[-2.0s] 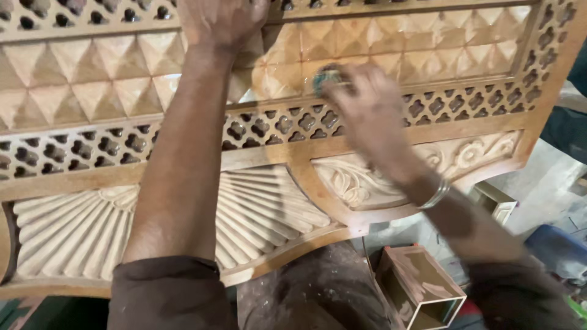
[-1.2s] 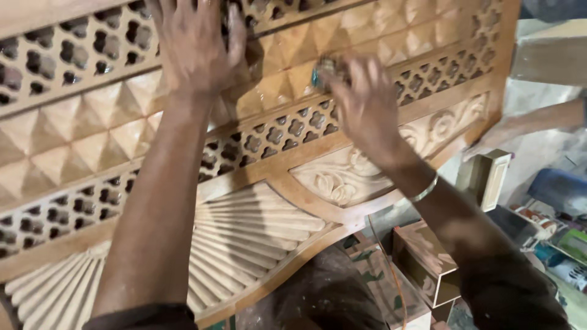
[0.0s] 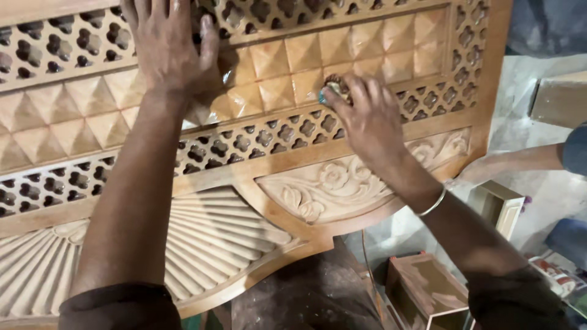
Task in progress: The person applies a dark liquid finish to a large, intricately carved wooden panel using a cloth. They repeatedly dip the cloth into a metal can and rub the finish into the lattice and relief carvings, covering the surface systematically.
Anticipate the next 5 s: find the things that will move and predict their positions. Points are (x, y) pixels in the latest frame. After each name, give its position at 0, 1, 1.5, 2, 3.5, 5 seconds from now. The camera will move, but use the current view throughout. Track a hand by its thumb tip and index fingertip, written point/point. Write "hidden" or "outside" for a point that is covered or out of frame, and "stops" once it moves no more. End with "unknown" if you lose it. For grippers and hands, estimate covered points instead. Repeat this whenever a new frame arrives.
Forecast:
brown stained cloth with teal leaf pattern: (336, 90) (393, 219) (416, 200) (460, 158) (471, 165) (329, 64)
left hand: (207, 19)/outside outside outside unknown
right hand: (337, 90)/(320, 76) (411, 174)/(381, 152) (453, 195)/(417, 182) (488, 115)/(455, 120) (489, 125)/(456, 109) (336, 60)/(321, 38)

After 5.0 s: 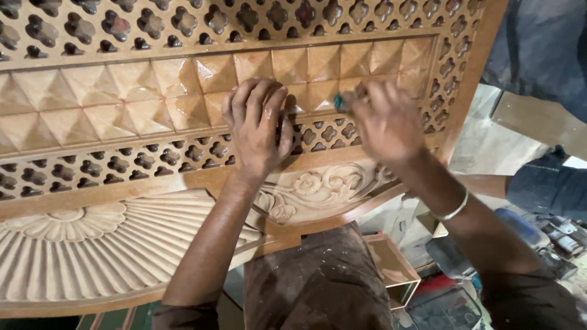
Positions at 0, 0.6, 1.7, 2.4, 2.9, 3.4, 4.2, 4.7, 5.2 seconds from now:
brown stained cloth with teal leaf pattern: (350, 101) (326, 114) (358, 60) (403, 98) (324, 102) (401, 105) (432, 94) (409, 55) (308, 60)
left hand: (287, 116)/(281, 87) (287, 116)/(278, 89) (293, 122)/(290, 94) (342, 130)/(345, 106) (314, 123)/(314, 106) (303, 115)/(307, 98) (323, 119)/(326, 104) (276, 125)/(276, 105) (201, 137)/(168, 118)
right hand: (356, 99)/(346, 81) (344, 121)/(327, 113) (356, 80)/(351, 62) (405, 111)/(399, 91) (340, 107)/(329, 102) (392, 115)/(387, 102) (424, 80)/(437, 73) (404, 85)/(408, 52) (316, 75)/(299, 63)

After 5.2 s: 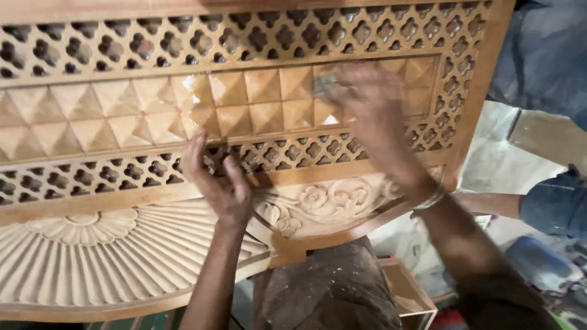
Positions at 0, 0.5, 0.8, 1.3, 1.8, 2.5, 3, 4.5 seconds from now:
brown stained cloth with teal leaf pattern: (332, 84) (229, 108) (360, 120) (214, 116) (384, 118) (98, 144) (201, 140) (150, 120)
left hand: (228, 152)/(200, 135) (214, 163)/(178, 138) (231, 156)/(200, 131) (198, 184)/(165, 151) (249, 167)/(218, 140) (84, 224)/(45, 205) (79, 169)/(57, 138) (79, 179)/(54, 146)
right hand: (339, 98)/(323, 86) (247, 125)/(203, 110) (366, 130)/(344, 123) (209, 139)/(185, 127) (390, 132)/(379, 118) (112, 158)/(71, 155) (218, 154)/(193, 134) (144, 121)/(148, 115)

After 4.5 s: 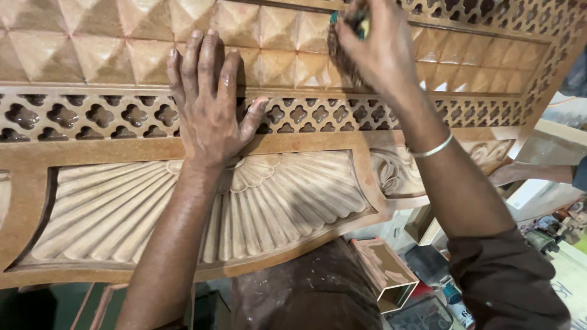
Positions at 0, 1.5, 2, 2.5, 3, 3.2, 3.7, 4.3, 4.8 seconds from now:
brown stained cloth with teal leaf pattern: (349, 37) (304, 19) (294, 10) (267, 56) (275, 66) (283, 15) (266, 61) (269, 70) (333, 74)
left hand: (267, 96)/(232, 54) (264, 92)/(228, 50) (250, 94)/(225, 49) (243, 92)/(222, 41) (246, 96)/(225, 35) (246, 97)/(226, 38) (233, 93)/(212, 40) (239, 97)/(224, 45) (260, 103)/(241, 57)
right hand: (338, 38)/(351, 30) (297, 27)/(309, 17) (290, 25)/(296, 17) (259, 52)/(265, 31) (261, 54)/(278, 29) (284, 42)/(301, 23) (286, 74)/(262, 53) (279, 98)/(271, 90) (348, 85)/(333, 77)

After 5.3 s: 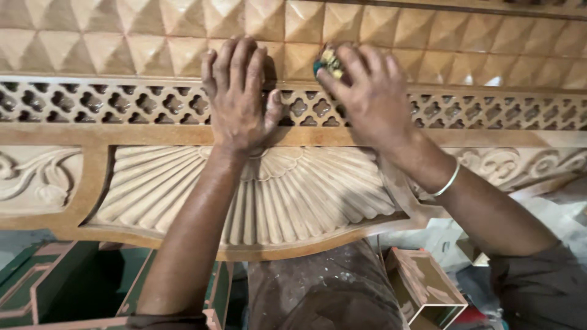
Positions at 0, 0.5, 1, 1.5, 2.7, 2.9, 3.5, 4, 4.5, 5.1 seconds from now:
brown stained cloth with teal leaf pattern: (330, 63) (293, 58) (400, 66) (393, 67) (262, 17) outside (379, 17) outside (418, 47) (483, 59)
left hand: (276, 84)/(258, 41) (268, 78)/(248, 35) (274, 81)/(257, 36) (274, 79)/(255, 36) (264, 65)/(233, 23) (265, 62)/(237, 19) (278, 62)/(251, 20) (290, 79)/(265, 25) (341, 95)/(332, 52) (362, 105)/(352, 63)
right hand: (345, 82)/(331, 72) (322, 84)/(300, 69) (396, 94)/(381, 84) (397, 86)/(387, 72) (287, 24)/(263, 11) (367, 11)/(336, 2) (383, 33)/(364, 14) outside (418, 80)/(403, 54) (493, 72)/(483, 55)

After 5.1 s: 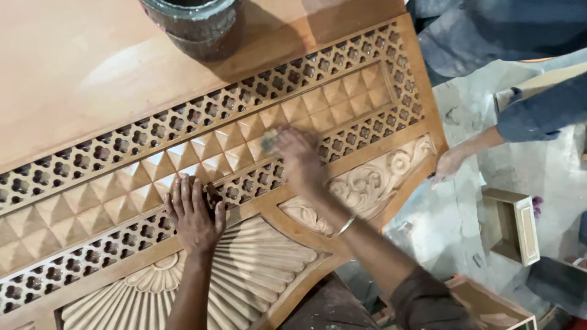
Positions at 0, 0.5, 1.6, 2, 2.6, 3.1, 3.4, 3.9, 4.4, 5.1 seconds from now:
brown stained cloth with teal leaf pattern: (277, 140) (249, 244) outside outside outside outside outside outside outside outside
left hand: (218, 200)/(192, 178) (260, 271)/(239, 249) outside outside outside outside outside outside unknown
right hand: (292, 144)/(274, 139) (258, 245)/(254, 218) outside outside outside outside/(574, 325) outside outside outside unknown

